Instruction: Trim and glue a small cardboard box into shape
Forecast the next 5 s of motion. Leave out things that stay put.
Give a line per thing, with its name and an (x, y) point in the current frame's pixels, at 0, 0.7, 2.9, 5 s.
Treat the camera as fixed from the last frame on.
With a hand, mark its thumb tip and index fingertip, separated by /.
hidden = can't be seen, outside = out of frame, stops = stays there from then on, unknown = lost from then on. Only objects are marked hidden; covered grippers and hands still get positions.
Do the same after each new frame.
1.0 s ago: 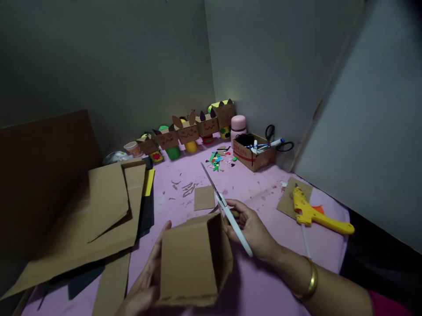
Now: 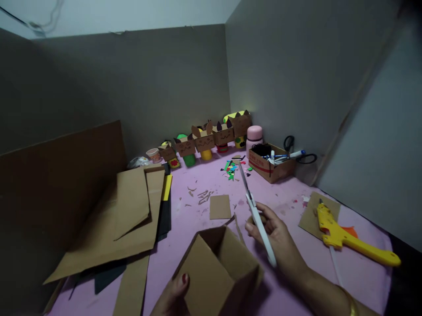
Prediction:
small brown cardboard box: (216, 272) (211, 255) (196, 250) (200, 253)
white-handled scissors: (255, 211) (246, 235) (247, 268) (242, 264)
left hand: (186, 270)/(196, 250) (198, 265)/(186, 236) (204, 281)/(152, 269) (204, 283)/(157, 276)
right hand: (242, 225)/(245, 206) (240, 254)/(241, 221) (269, 293)/(247, 258) (264, 284)/(243, 254)

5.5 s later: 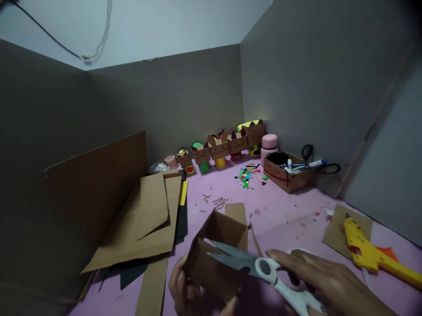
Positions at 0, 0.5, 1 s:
left hand: (221, 289)/(175, 278) (225, 290)/(185, 275) (223, 289)/(184, 272)

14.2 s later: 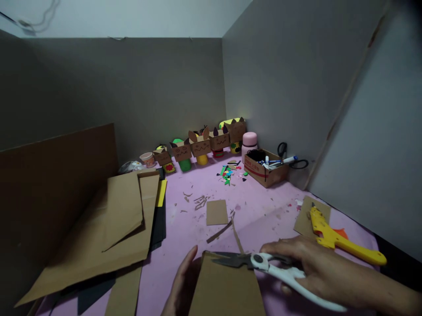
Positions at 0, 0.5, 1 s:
left hand: (187, 246)/(206, 239) (196, 243)/(211, 234) (189, 264)/(191, 237)
right hand: (280, 280)/(262, 273) (279, 282)/(264, 279) (277, 280)/(266, 284)

